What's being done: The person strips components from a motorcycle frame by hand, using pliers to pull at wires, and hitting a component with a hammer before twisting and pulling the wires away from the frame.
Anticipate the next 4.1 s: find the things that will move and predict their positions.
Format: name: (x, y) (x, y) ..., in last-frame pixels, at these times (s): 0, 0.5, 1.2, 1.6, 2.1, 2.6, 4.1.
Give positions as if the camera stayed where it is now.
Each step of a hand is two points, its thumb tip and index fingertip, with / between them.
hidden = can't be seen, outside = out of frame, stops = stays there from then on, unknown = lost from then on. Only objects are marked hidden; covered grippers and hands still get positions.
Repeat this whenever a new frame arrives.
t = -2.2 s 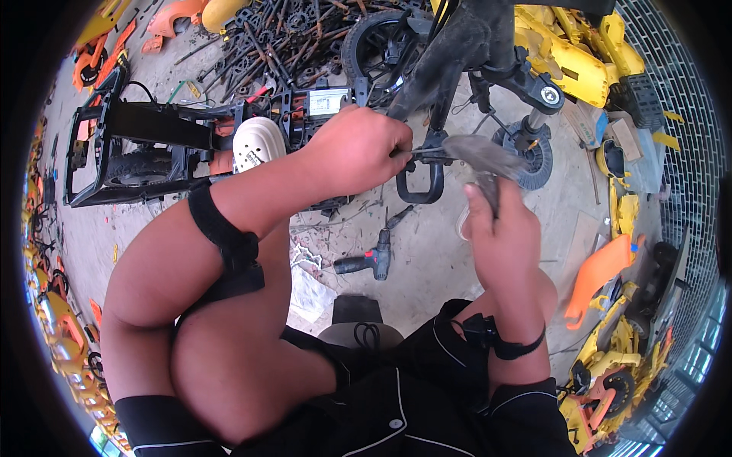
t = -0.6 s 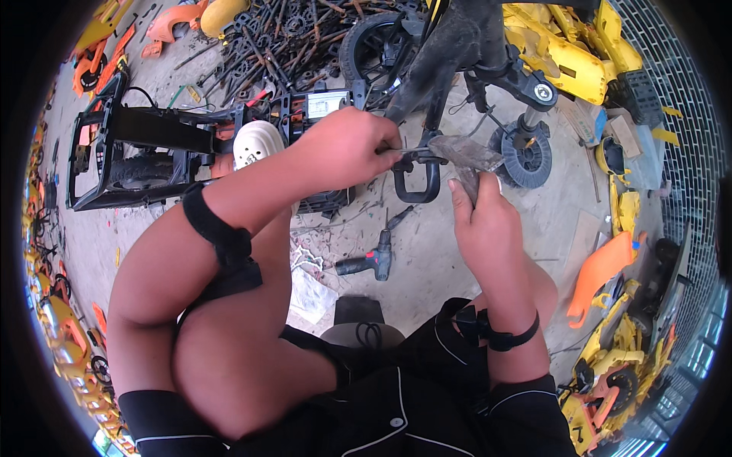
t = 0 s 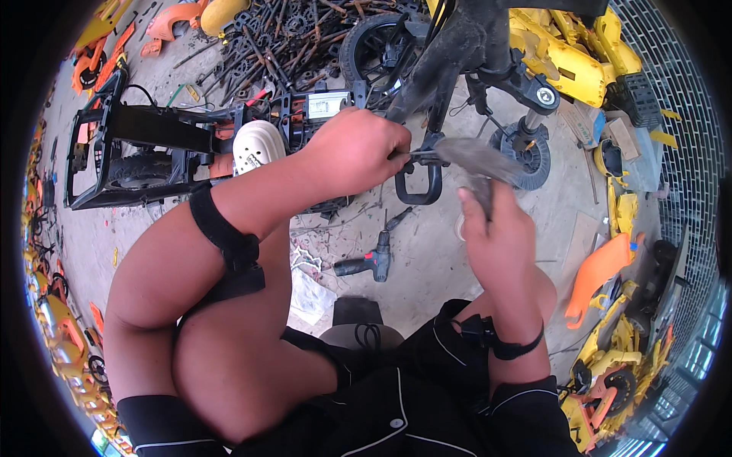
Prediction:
metal-headed hammer: (478, 165) (472, 160) (516, 172) (469, 163) (470, 161) (506, 171) (464, 163)
thin metal-shaft screwdriver: (414, 153) (421, 152) (429, 150) (411, 152) (416, 152) (422, 149) (413, 153)
left hand: (400, 161)/(395, 154) (406, 157)/(398, 152) (415, 160)/(406, 156) (401, 159)/(392, 155) (399, 158)/(393, 153) (405, 155)/(396, 153) (398, 159)/(394, 153)

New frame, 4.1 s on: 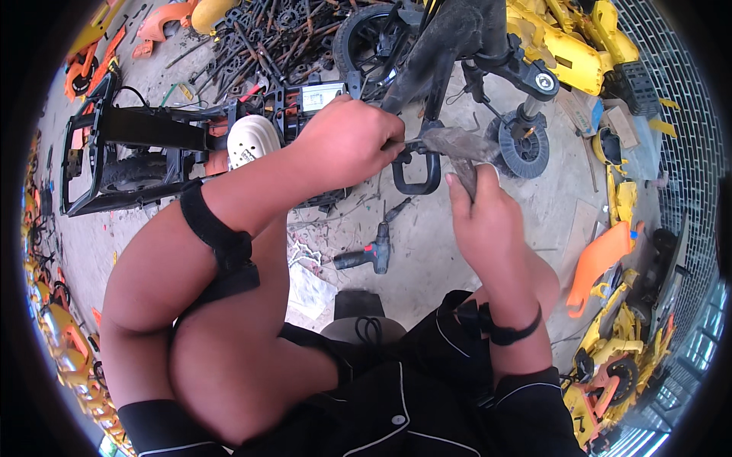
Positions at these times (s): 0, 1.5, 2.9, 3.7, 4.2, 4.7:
metal-headed hammer: (460, 151) (462, 150) (484, 150) (495, 146) (474, 147) (509, 147)
thin metal-shaft screwdriver: (407, 142) (420, 140) (421, 140) (425, 136) (406, 144) (416, 137)
left hand: (392, 149)/(387, 143) (410, 149)/(405, 140) (402, 145)/(393, 145) (409, 142)/(400, 142) (382, 152)/(380, 150) (392, 147)/(387, 146)
right hand: (459, 182)/(480, 172) (454, 179)/(475, 177) (460, 178)/(480, 180) (461, 175)/(481, 176) (457, 176)/(476, 180) (471, 173)/(490, 175)

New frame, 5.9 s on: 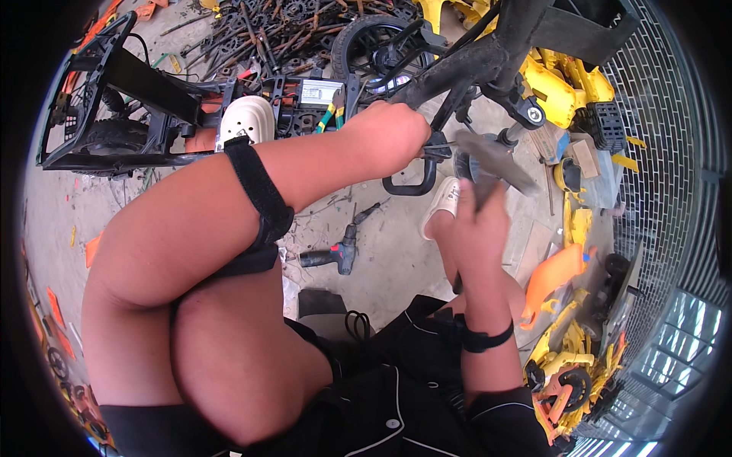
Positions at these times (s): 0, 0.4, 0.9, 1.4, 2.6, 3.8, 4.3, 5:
metal-headed hammer: (489, 168) (469, 167) (472, 158) (464, 162) (482, 160) (492, 166) (464, 164) (498, 164)
thin metal-shaft screwdriver: (431, 146) (417, 148) (421, 148) (424, 144) (413, 147) (431, 147) (412, 147) (422, 145)
left hand: (409, 156)/(403, 153) (396, 151)/(390, 150) (401, 148)/(392, 148) (405, 151)/(396, 152) (390, 148)/(386, 148) (403, 152)/(400, 155) (393, 153)/(390, 151) (400, 150)/(393, 150)

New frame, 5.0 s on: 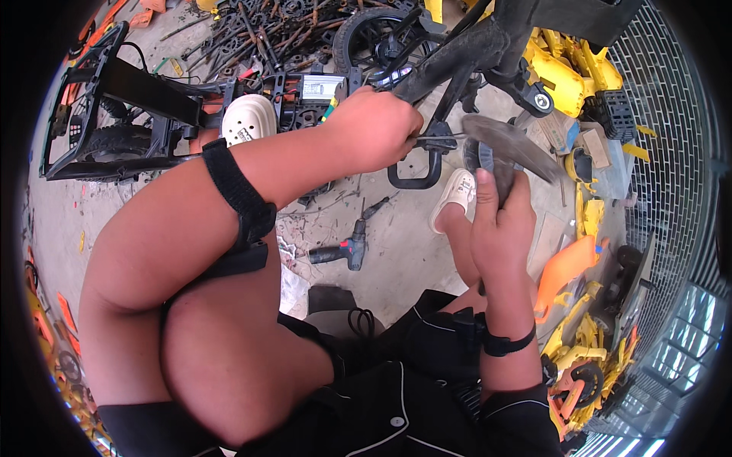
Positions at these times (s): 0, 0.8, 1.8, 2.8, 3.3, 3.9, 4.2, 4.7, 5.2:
metal-headed hammer: (506, 154) (476, 147) (470, 153) (500, 154) (470, 154) (500, 161) (500, 165) (498, 154) (476, 149)
left hand: (403, 143)/(396, 143) (419, 145)/(406, 144) (399, 142)/(392, 140) (413, 143)/(401, 144) (394, 145)/(390, 143) (399, 142)/(392, 141) (404, 140)/(394, 141) (408, 141)/(398, 142) (412, 144)/(400, 145)
right hand: (469, 175)/(486, 177) (460, 177)/(479, 183) (455, 177)/(472, 182) (466, 173)/(484, 176) (454, 178)/(472, 182) (462, 183)/(479, 177) stops

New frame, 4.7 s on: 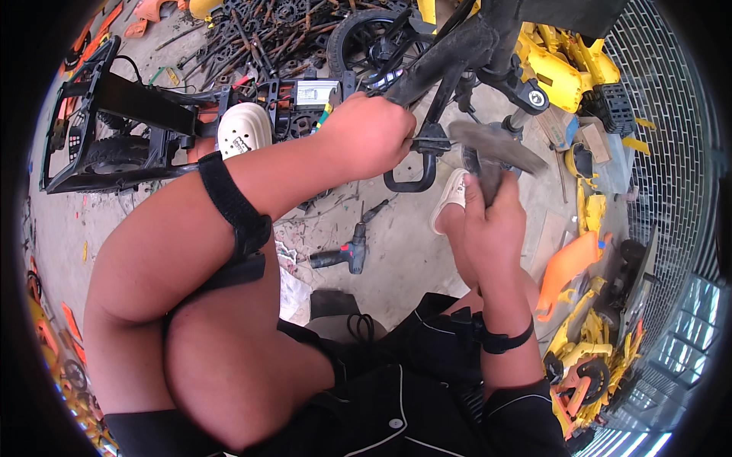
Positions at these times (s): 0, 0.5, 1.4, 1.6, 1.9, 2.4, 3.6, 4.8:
metal-headed hammer: (493, 153) (471, 149) (495, 144) (464, 155) (490, 151) (494, 149) (465, 154) (465, 153)
right hand: (463, 184)/(481, 179) (461, 184)/(477, 179) (469, 171)/(482, 172) (457, 178)/(476, 179) (462, 169)/(478, 176) (458, 172)/(475, 179) (448, 179)/(467, 185) (449, 178)/(468, 184)

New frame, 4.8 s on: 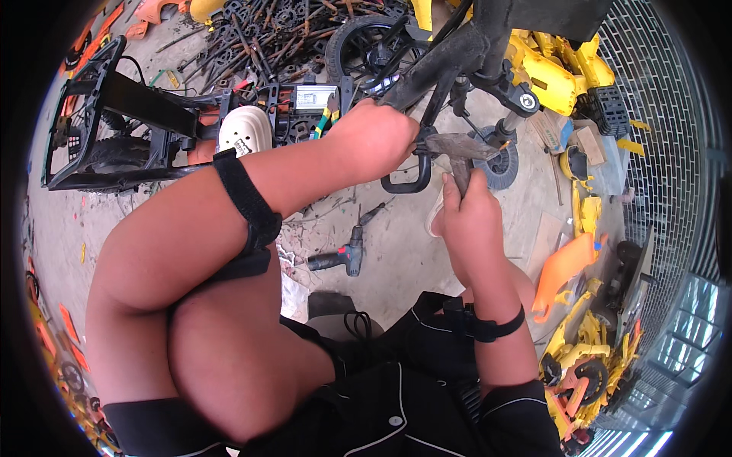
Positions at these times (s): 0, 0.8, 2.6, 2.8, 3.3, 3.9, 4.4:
metal-headed hammer: (460, 153) (454, 149) (456, 151) (503, 156) (456, 147) (465, 142) (457, 152)
thin metal-shaft screwdriver: (419, 142) (399, 141) (397, 138) (403, 140) (407, 140) (417, 140) (405, 139)
left hand: (403, 146)/(393, 146) (383, 144)/(377, 143) (381, 142)/(370, 142) (384, 147)/(373, 146) (391, 145)/(378, 145) (398, 148)/(387, 149) (389, 146)/(377, 145)
right hand: (444, 177)/(463, 183) (443, 171)/(463, 176) (442, 178)/(459, 185) (462, 174)/(478, 180) (443, 177)/(461, 181) (452, 173)/(472, 175) (442, 180)/(461, 182)

